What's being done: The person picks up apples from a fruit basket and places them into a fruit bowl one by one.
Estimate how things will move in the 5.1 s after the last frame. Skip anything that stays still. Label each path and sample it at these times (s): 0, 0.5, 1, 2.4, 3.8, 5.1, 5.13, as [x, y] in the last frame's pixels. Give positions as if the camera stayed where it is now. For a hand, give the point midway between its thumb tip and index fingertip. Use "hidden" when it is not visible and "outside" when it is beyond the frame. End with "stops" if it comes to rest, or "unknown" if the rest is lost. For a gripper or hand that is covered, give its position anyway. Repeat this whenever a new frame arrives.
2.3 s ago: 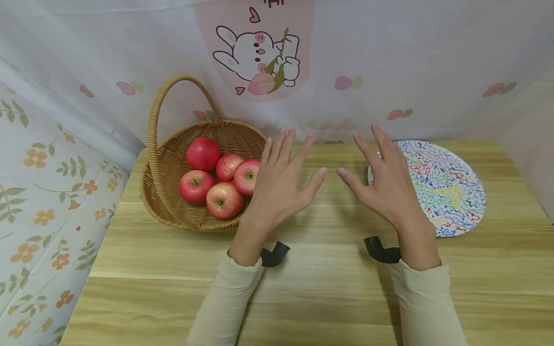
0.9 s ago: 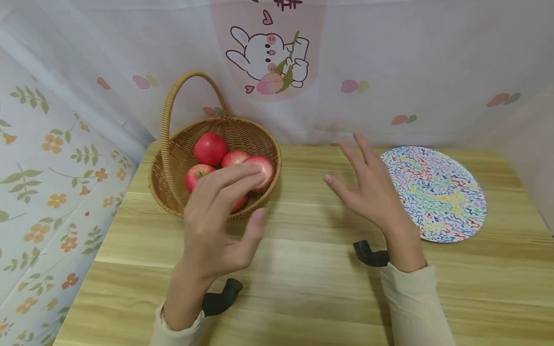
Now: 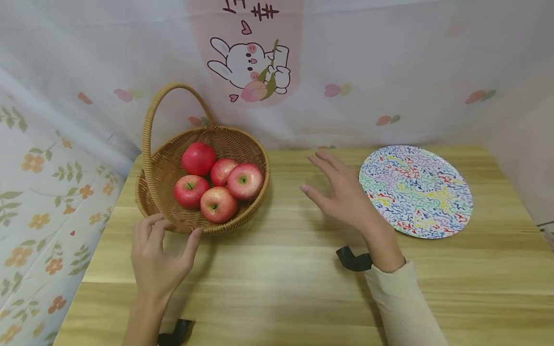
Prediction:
red-yellow apple: [245, 182] [245, 182] [245, 182] [237, 183] [243, 167] [351, 160] [353, 159]
right hand: [308, 171] [275, 165] [237, 172] [238, 187] [241, 168] [352, 155] [354, 155]

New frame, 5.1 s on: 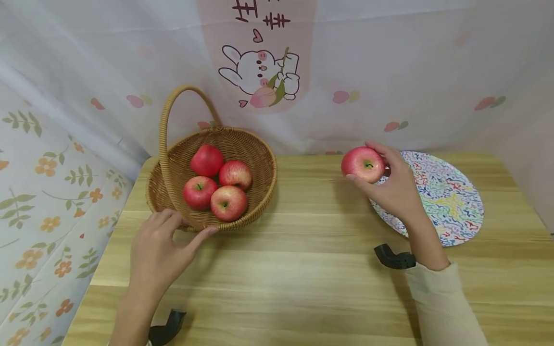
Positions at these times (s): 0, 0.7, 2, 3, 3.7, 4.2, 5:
red-yellow apple: [363, 165] [404, 159] [424, 167] [421, 158] stops
right hand: [363, 160] [402, 153] [428, 155] [427, 148] [426, 148] [427, 148] [440, 143]

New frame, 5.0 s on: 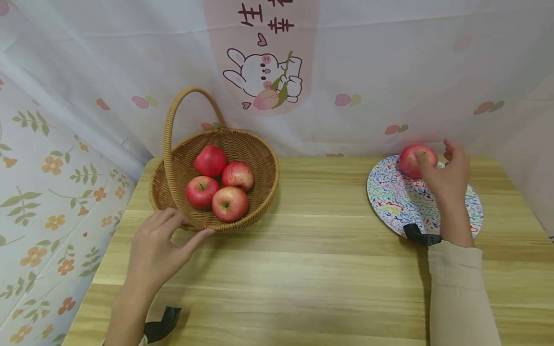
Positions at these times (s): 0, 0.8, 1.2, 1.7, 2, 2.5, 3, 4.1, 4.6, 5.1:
right hand: [439, 146] [420, 140] [404, 137] [393, 136] [395, 135] [384, 144] [379, 145] [306, 149] [267, 153] [233, 160]

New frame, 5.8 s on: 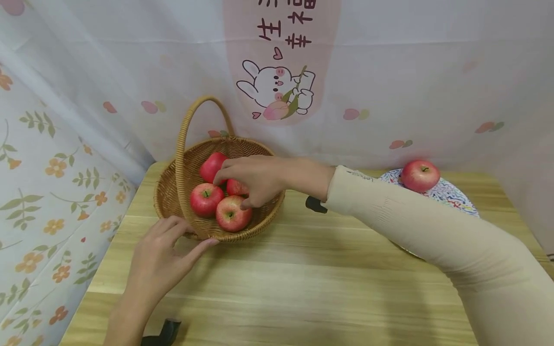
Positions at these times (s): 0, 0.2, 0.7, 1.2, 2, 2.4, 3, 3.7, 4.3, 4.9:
red-yellow apple: [234, 213] [234, 213] [234, 213] [231, 216] [227, 215] [224, 213] [227, 190] [247, 175] [284, 170] [312, 175]
right hand: [231, 197] [226, 201] [231, 212] [229, 220] [226, 218] [222, 216] [223, 193] [241, 175] [280, 170] [310, 173]

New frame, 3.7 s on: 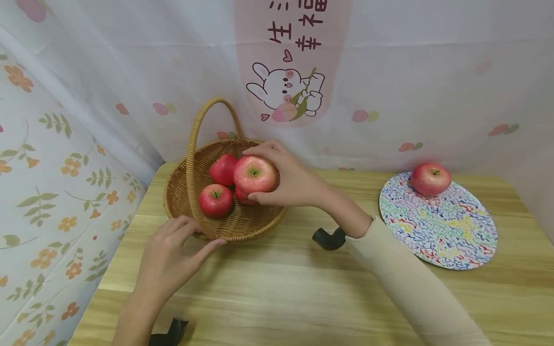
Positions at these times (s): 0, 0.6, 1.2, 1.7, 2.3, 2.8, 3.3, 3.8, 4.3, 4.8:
red-yellow apple: [255, 176] [293, 172] [321, 177] [345, 182] [363, 180] [379, 179] [400, 179] [412, 179] [419, 180] [437, 181]
right hand: [249, 176] [289, 171] [318, 175] [343, 178] [361, 179] [380, 177] [400, 175] [413, 175] [421, 175] [439, 174]

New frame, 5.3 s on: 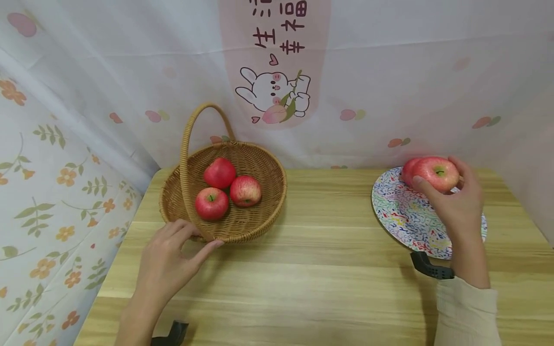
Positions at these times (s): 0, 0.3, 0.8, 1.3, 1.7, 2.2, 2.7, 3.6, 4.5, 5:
red-yellow apple: [435, 176] [441, 177] [453, 178] [458, 183] [460, 189] [457, 189] stops
right hand: [436, 169] [444, 169] [456, 171] [462, 176] [464, 181] [462, 183] [463, 183] [465, 183] [468, 182] [477, 179]

